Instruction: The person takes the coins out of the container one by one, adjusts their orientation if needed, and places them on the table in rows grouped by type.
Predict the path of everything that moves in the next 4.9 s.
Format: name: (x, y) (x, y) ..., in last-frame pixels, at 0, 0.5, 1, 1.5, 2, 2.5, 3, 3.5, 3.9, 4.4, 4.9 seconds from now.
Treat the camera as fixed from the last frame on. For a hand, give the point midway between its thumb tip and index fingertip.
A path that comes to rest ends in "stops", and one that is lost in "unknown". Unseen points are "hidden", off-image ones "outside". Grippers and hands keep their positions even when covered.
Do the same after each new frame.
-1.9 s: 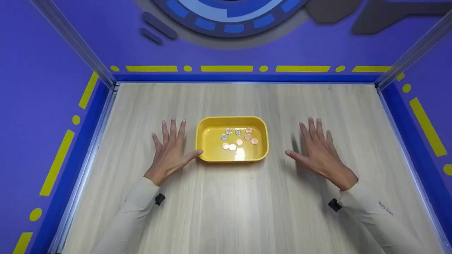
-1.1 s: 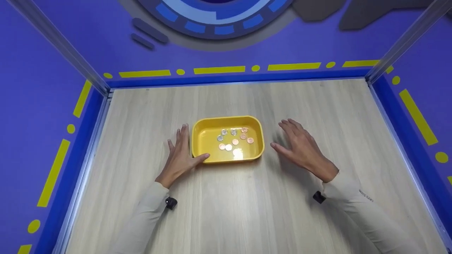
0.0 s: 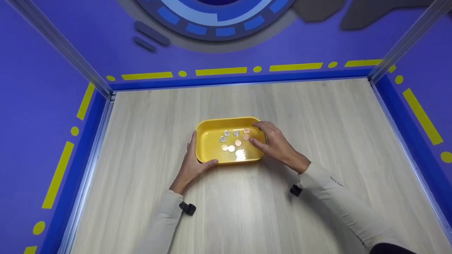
copper coin: (238, 143) (238, 143) (238, 143) (236, 143) (233, 144) (245, 138) (258, 131) (270, 136) stops
right hand: (252, 135) (241, 136) (238, 141) (240, 144) (237, 146) (240, 140) (261, 135) (273, 137) (275, 140) (275, 140) (276, 135)

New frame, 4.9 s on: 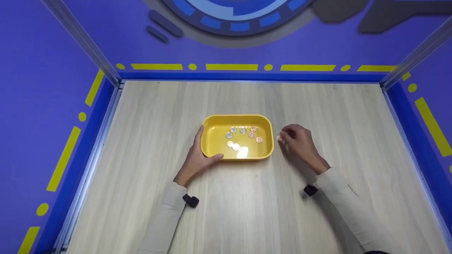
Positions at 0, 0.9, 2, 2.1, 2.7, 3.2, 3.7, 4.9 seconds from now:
silver coin: (236, 147) (236, 147) (235, 148) (236, 147) (240, 141) (263, 134) (275, 133) (286, 138)
right hand: (283, 135) (251, 141) (240, 150) (239, 150) (245, 144) (267, 137) (280, 137) (291, 141)

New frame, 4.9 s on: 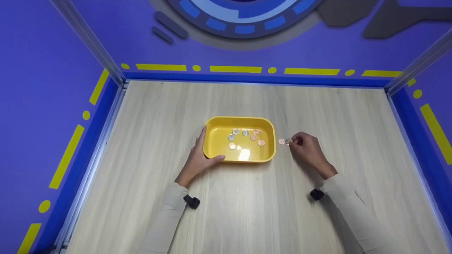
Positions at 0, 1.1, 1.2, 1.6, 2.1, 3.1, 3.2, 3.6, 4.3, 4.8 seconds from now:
copper coin: (261, 143) (261, 143) (261, 143) (261, 143) (260, 143) (258, 145) (261, 144) (268, 140) (284, 134) (283, 149)
right hand: (293, 145) (287, 137) (283, 137) (268, 142) (260, 147) (261, 148) (261, 150) (259, 147) (286, 136) (286, 150)

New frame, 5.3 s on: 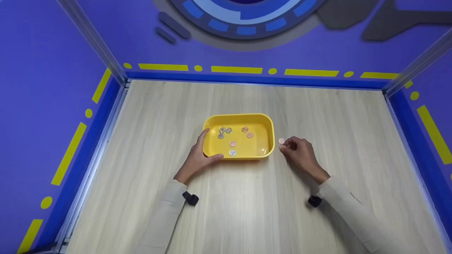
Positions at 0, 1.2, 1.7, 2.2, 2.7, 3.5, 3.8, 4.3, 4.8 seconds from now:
copper coin: (249, 135) (249, 135) (249, 135) (249, 135) (246, 137) (246, 138) (245, 138) (253, 135) (270, 136)
right hand: (284, 149) (274, 137) (259, 137) (252, 138) (252, 139) (251, 141) (249, 141) (257, 139) (272, 138)

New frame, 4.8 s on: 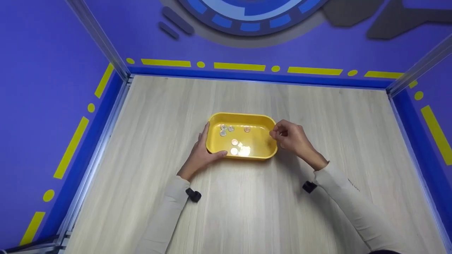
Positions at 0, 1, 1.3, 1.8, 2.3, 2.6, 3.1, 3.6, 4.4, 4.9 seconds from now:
copper coin: (272, 133) (285, 150) (288, 151) (284, 151) stops
right hand: (274, 136) (289, 151) (290, 154) (286, 154) (287, 154) (287, 154) (286, 143) (266, 138) (243, 139) (234, 150)

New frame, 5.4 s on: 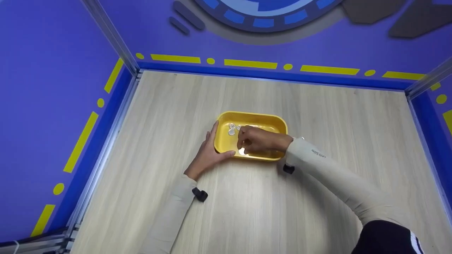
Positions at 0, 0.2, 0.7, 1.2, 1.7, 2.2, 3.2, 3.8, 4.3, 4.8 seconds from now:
silver coin: (242, 151) (242, 151) (247, 151) (264, 143) (279, 141) (292, 142) (301, 148) stops
right hand: (244, 153) (244, 154) (250, 152) (267, 145) (282, 143) (296, 143) (304, 150) (304, 149) (304, 148) (301, 140)

